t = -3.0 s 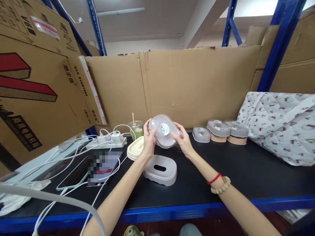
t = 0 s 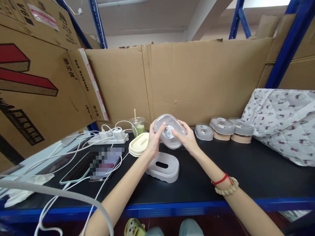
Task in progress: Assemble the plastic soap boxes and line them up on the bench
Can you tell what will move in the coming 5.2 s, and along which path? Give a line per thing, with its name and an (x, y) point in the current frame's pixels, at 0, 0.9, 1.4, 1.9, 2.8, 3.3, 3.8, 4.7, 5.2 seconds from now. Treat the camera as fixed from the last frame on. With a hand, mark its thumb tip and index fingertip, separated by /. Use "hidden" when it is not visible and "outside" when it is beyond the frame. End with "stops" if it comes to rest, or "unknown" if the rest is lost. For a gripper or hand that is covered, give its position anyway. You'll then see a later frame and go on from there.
lavender soap box: (169, 132) (206, 126) (197, 128) (194, 130) (205, 125) stops
clear plastic lid: (169, 130) (206, 124) (197, 126) (194, 128) (205, 123) stops
green slotted soap box tray: hidden (164, 129) (162, 129) (162, 131) (167, 121) (166, 118) (174, 122) (160, 129) (182, 127)
left hand: (165, 121)/(161, 120) (157, 124)/(160, 121) (156, 141)/(163, 136) (159, 140)/(162, 142) (165, 133)/(167, 135) (168, 131)/(168, 130) (167, 126)/(159, 120) (154, 124)/(157, 125) (155, 144)/(147, 135)
right hand: (170, 129)/(173, 122) (204, 123)/(215, 122) (196, 128)/(209, 121) (190, 140)/(191, 125) (200, 129)/(205, 123) (196, 122)/(197, 119) (173, 128)/(176, 122) (165, 138)/(164, 129) (183, 126)/(187, 122)

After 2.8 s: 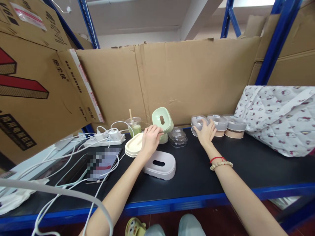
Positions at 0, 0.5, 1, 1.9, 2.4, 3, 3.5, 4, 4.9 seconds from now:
green slotted soap box tray: (162, 120) (161, 117) (169, 121) (155, 128) (177, 125) (177, 124) (176, 124) (172, 133) (166, 133)
cream soap box base: (135, 144) (135, 144) (135, 144) (135, 144) (139, 141) (160, 129) (162, 128) (159, 124) (165, 133)
left hand: (161, 132)/(163, 134) (164, 130)/(163, 129) (162, 125)/(155, 119) (149, 124)/(153, 124) (151, 143)/(143, 134) (166, 129)/(155, 117) (164, 125)/(158, 125) (158, 124)/(160, 127) (162, 126)/(160, 124)
right hand: (195, 126)/(200, 120) (191, 119)/(192, 117) (168, 126)/(171, 121) (160, 136)/(160, 128) (178, 124)/(182, 121) (166, 127)/(160, 127) (171, 122)/(171, 118) (180, 121)/(176, 120) (167, 128)/(167, 120)

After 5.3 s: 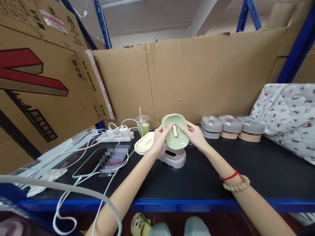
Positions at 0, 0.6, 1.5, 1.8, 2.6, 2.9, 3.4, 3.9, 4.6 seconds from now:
green slotted soap box tray: (175, 131) (166, 132) (173, 133) (167, 132) (165, 134) (166, 129) (201, 121) (196, 129) (196, 131)
clear plastic lid: hidden (187, 133) (190, 123) (171, 129) (173, 132) (168, 127) (200, 119) (195, 126) (195, 128)
left hand: (175, 125)/(172, 126) (163, 124)/(167, 124) (163, 123)/(167, 124) (164, 119)/(167, 122) (174, 124)/(169, 119) (163, 118)/(163, 119) (176, 133)/(179, 129) (171, 138)/(170, 133) (165, 139)/(168, 142)
right hand: (178, 125)/(174, 120) (179, 139)/(182, 130) (185, 126)/(187, 119) (168, 140)/(168, 128) (175, 128)/(176, 118) (173, 132)/(178, 117) (200, 120)/(207, 115) (193, 125)/(200, 121) (179, 137)/(180, 130)

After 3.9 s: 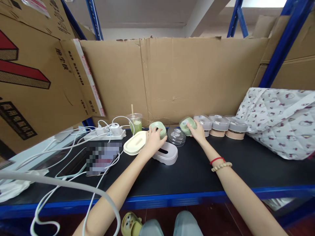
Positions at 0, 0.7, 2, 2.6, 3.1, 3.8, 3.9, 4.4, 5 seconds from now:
green slotted soap box tray: (157, 129) (155, 130) (158, 116) (173, 122) (178, 121) (167, 125) (167, 128) (177, 117) (166, 130)
cream soap box base: (135, 142) (135, 142) (135, 142) (135, 142) (130, 145) (156, 128) (158, 129) (155, 129) (156, 132)
clear plastic lid: (176, 134) (174, 133) (179, 124) (176, 138) (176, 138) (176, 138) (176, 138) (176, 138) hidden
left hand: (164, 136)/(163, 131) (158, 137)/(161, 140) (160, 124)/(163, 125) (171, 132)/(172, 128) (151, 138)/(141, 131) (160, 118)/(150, 114) (163, 119)/(153, 115) (154, 116)/(143, 118) (150, 118)/(155, 117)
right hand: (186, 124)/(192, 119) (172, 135)/(173, 129) (175, 127)/(177, 121) (176, 125)/(181, 118) (182, 125)/(189, 115) (169, 129)/(172, 121) (165, 130)/(168, 126) (181, 120)/(184, 121) (170, 125)/(170, 120)

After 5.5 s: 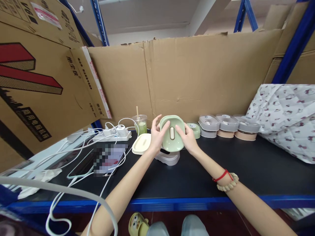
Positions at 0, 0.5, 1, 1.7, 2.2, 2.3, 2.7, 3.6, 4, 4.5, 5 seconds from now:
green slotted soap box tray: (172, 133) (163, 128) (163, 129) (166, 130) (169, 130) (169, 129) (167, 127) (171, 128) (168, 128) (170, 129) (171, 130)
clear plastic lid: hidden (180, 132) (179, 136) (182, 129) (170, 128) (170, 127) (167, 125) (172, 128) (169, 128) (172, 127) (173, 129)
left hand: (169, 122)/(165, 117) (157, 123)/(159, 124) (156, 123)/(159, 124) (157, 123)/(162, 125) (163, 119)/(169, 121) (163, 119)/(169, 121) unknown
right hand: (175, 125)/(173, 124) (172, 143)/(173, 131) (172, 141)/(175, 133) (188, 121)/(185, 123) (171, 132)/(170, 127) (171, 133)/(170, 128) (168, 136)/(168, 132) (173, 130)/(174, 116) (171, 131)/(175, 115) (167, 138)/(174, 116) (168, 136)/(172, 118)

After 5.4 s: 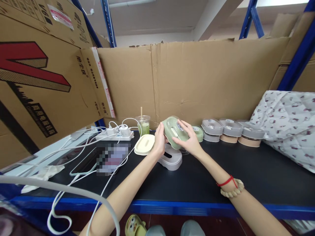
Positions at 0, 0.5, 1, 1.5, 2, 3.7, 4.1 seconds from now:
green slotted soap box tray: (175, 132) (173, 129) (176, 130) (197, 127) (194, 127) hidden hidden
clear plastic lid: (176, 130) (174, 127) (176, 126) (197, 124) (194, 125) hidden hidden
cream soap box base: (145, 144) (145, 144) (145, 144) (145, 144) (142, 144) hidden (196, 131)
left hand: (165, 120)/(169, 123) (166, 120)/(167, 122) (162, 119)/(168, 123) (164, 138)/(167, 136) (159, 138)/(159, 135) (175, 152)/(169, 139) (177, 165)/(173, 143)
right hand: (171, 138)/(175, 121) (182, 126)/(178, 123) (189, 123)/(184, 122) (193, 129)/(205, 124) (192, 132)/(196, 123) unknown

